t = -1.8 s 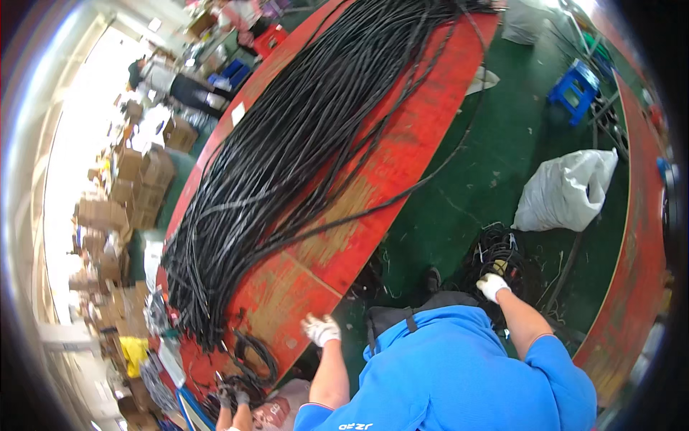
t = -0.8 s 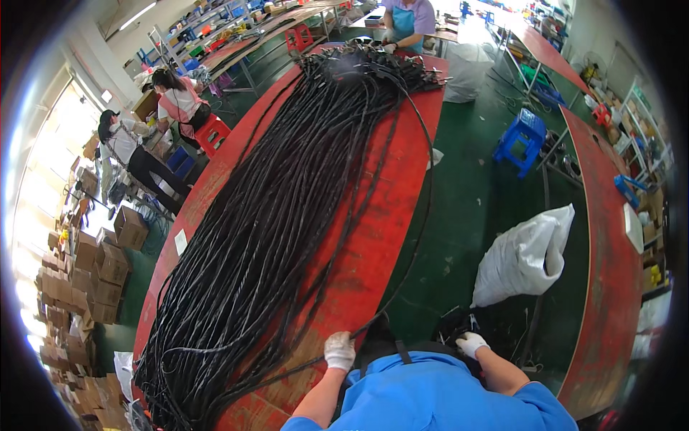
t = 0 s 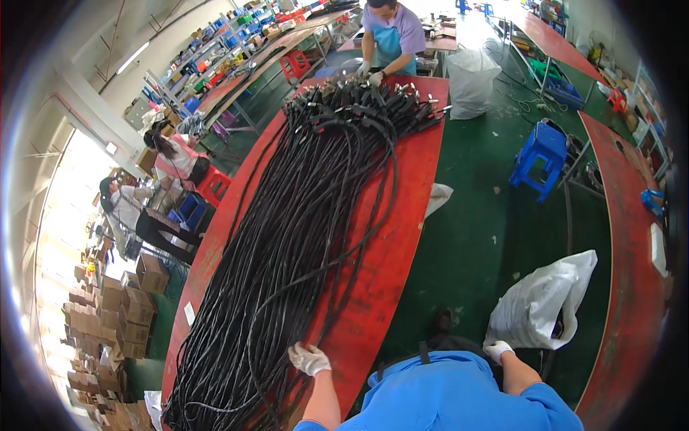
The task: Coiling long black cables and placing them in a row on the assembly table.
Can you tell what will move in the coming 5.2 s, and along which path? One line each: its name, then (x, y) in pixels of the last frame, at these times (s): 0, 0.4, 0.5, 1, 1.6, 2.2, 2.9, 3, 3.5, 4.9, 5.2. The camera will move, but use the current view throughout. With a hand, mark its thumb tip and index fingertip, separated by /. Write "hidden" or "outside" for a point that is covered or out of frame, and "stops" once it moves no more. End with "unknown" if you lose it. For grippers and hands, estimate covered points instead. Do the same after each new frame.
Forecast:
long black welding torch cable: (299, 345) (351, 279) (355, 268) (386, 232) (389, 237) (391, 227) (360, 203) (356, 205) (356, 226) (326, 241) (331, 251)
left hand: (309, 347)/(297, 344) (373, 282)/(363, 276) (380, 268)/(370, 261) (397, 195)/(386, 191) (394, 186)/(388, 189) (401, 180)/(395, 179) (393, 145)/(376, 136) (398, 151)/(382, 136) (412, 184)/(398, 183) (464, 180)/(450, 189) (466, 169)/(456, 179)
right hand: (486, 350)/(490, 349) (496, 291)/(498, 290) (489, 276)/(491, 275) (513, 235)/(514, 238) (453, 163)/(454, 165) (369, 131)/(370, 140) (391, 137)/(375, 140) (399, 149)/(382, 152) (419, 166)/(409, 172) (401, 201)/(396, 206) (379, 193)/(378, 196)

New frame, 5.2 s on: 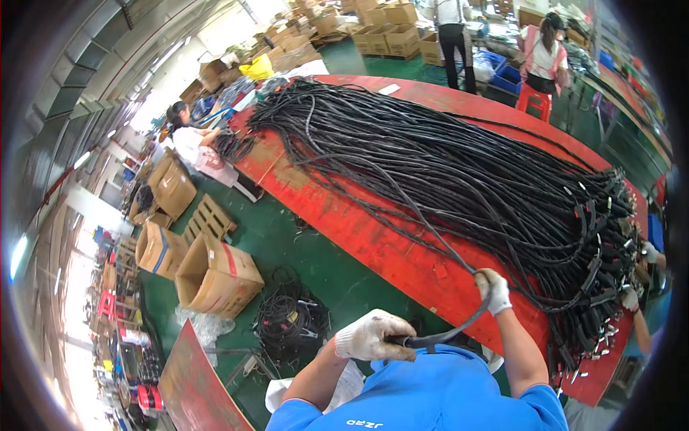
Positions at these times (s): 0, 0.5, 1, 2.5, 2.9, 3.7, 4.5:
long black welding torch cable: (418, 213) (450, 240) (451, 226) (475, 276) (425, 246) (387, 261) (328, 223)
left hand: (408, 359)/(409, 344) (436, 339)/(440, 329) (408, 354)/(410, 342) (350, 281)/(362, 283) (261, 260)/(276, 261) (295, 285)/(303, 288) (233, 252)/(256, 259)
right hand: (479, 275)/(477, 274) (560, 278)/(555, 274) (581, 251)/(589, 237) (534, 262)/(535, 254) (490, 282)/(492, 266) (349, 305)/(345, 301) (247, 256)/(247, 251)

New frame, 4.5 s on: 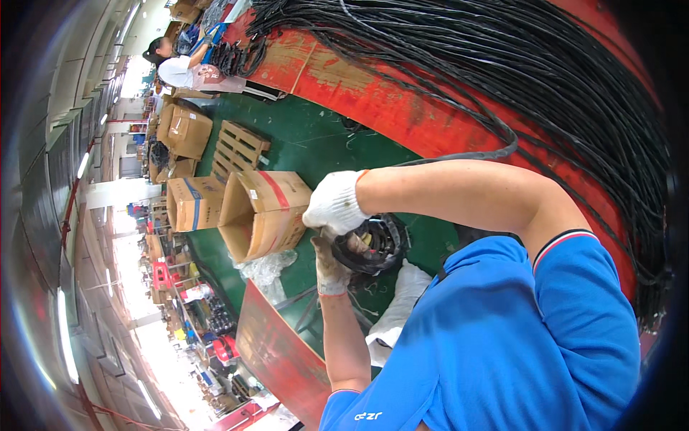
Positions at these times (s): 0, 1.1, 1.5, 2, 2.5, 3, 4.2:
long black welding torch cable: (458, 157) (248, 153) (237, 128) (241, 120) (230, 92) (235, 59) (201, 77)
left hand: (308, 239)/(343, 229) (206, 193)/(224, 193) (211, 167)/(225, 167) (183, 161)/(193, 158) (200, 105)/(210, 107) (219, 66)/(237, 69) (194, 91)/(196, 94)
right hand: (332, 235)/(327, 222) (268, 158)/(269, 151) (248, 129)/(251, 127) (286, 120)/(287, 117) (256, 96)/(258, 97) (228, 83)/(230, 77) (254, 37)/(256, 32)

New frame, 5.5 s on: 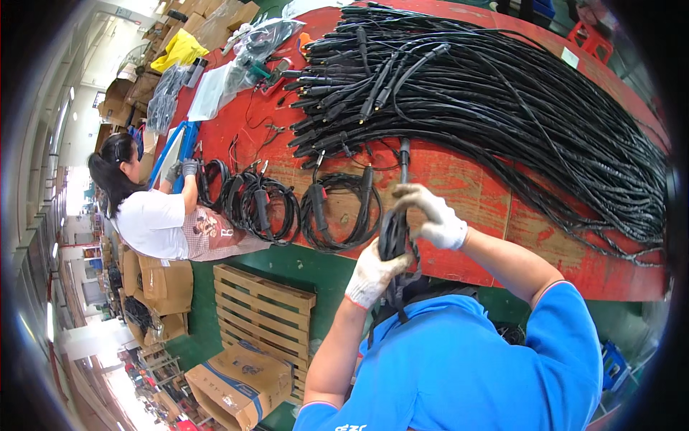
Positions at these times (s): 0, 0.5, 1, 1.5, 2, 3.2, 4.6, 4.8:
long black welding torch cable: (394, 239) (388, 240) (370, 243) (377, 289) (430, 289) (499, 285) (471, 258) (437, 235)
left hand: (412, 260)/(407, 245) (408, 279)/(399, 262) (383, 307)/(378, 277) (378, 331)/(376, 307) (384, 294)/(381, 279) (464, 296)/(456, 271) (457, 284)/(462, 272) (420, 264)/(422, 262)
right hand: (415, 225)/(402, 203) (395, 132)/(395, 138) (400, 136)/(401, 141) (456, 123)/(448, 119) (479, 245)/(473, 245) (482, 274)/(481, 249) (509, 269)/(507, 262) (500, 272)/(499, 267)

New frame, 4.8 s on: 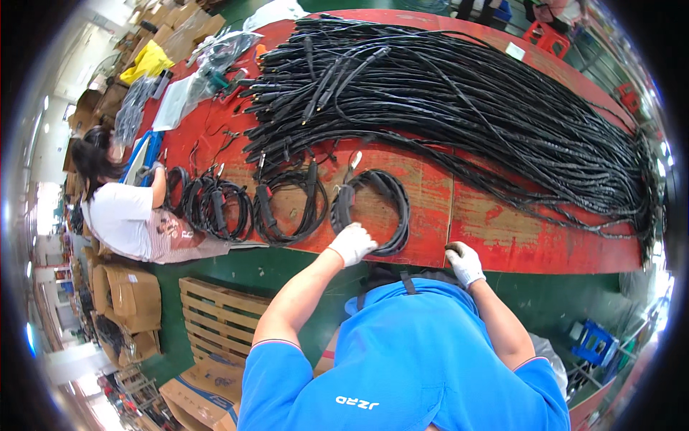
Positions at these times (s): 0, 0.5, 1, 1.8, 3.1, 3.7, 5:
long black welding torch cable: (371, 212) (364, 209) (356, 206) (349, 213) (393, 229) hidden hidden
long black welding torch cable: hidden hidden hidden hidden (531, 210) (565, 226) (610, 234)
left hand: (366, 251)/(368, 249) (362, 254)/(363, 253) (371, 249)/(366, 229) (365, 239)/(354, 217) (516, 245)/(516, 226) (565, 236)/(559, 221) (612, 239)/(607, 235)
right hand: (448, 252)/(447, 248) (398, 232)/(405, 246) (397, 221)/(425, 209) (394, 222)/(412, 198) (488, 350)/(488, 347) (551, 346)/(548, 344) (582, 329)/(577, 330)

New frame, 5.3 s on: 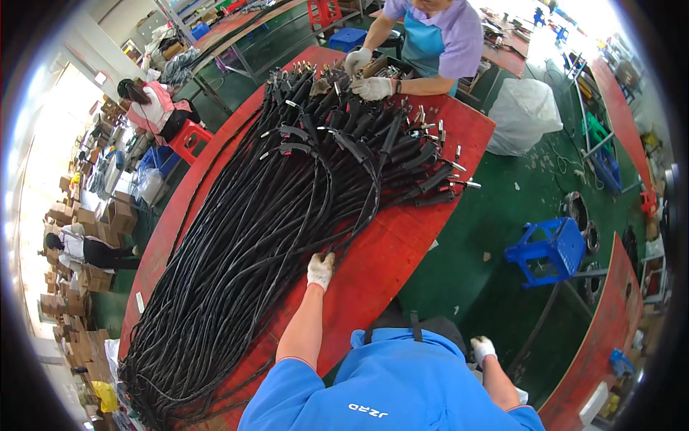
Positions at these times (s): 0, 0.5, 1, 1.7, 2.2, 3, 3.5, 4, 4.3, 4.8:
long black welding torch cable: (321, 259) (305, 270) (236, 329) (261, 351) (279, 321) (283, 307) (293, 273) (312, 267) (319, 304) (315, 359)
left hand: (329, 256)/(327, 258) (318, 261)/(320, 263) (235, 325)/(236, 324) (267, 353)/(262, 352) (285, 319)/(278, 315) (291, 313)/(280, 308) (300, 294)/(295, 292) (346, 262)/(343, 255) (362, 311)/(359, 304) (426, 351)/(427, 351)
right hand: (470, 339)/(471, 338) (425, 248)/(425, 248) (385, 225)/(385, 227) (332, 243)/(325, 237) (334, 216)/(324, 206) (323, 206)/(318, 187) (367, 225)/(360, 208) (390, 284)/(374, 269) (388, 295)/(372, 281) (403, 338)/(395, 338)

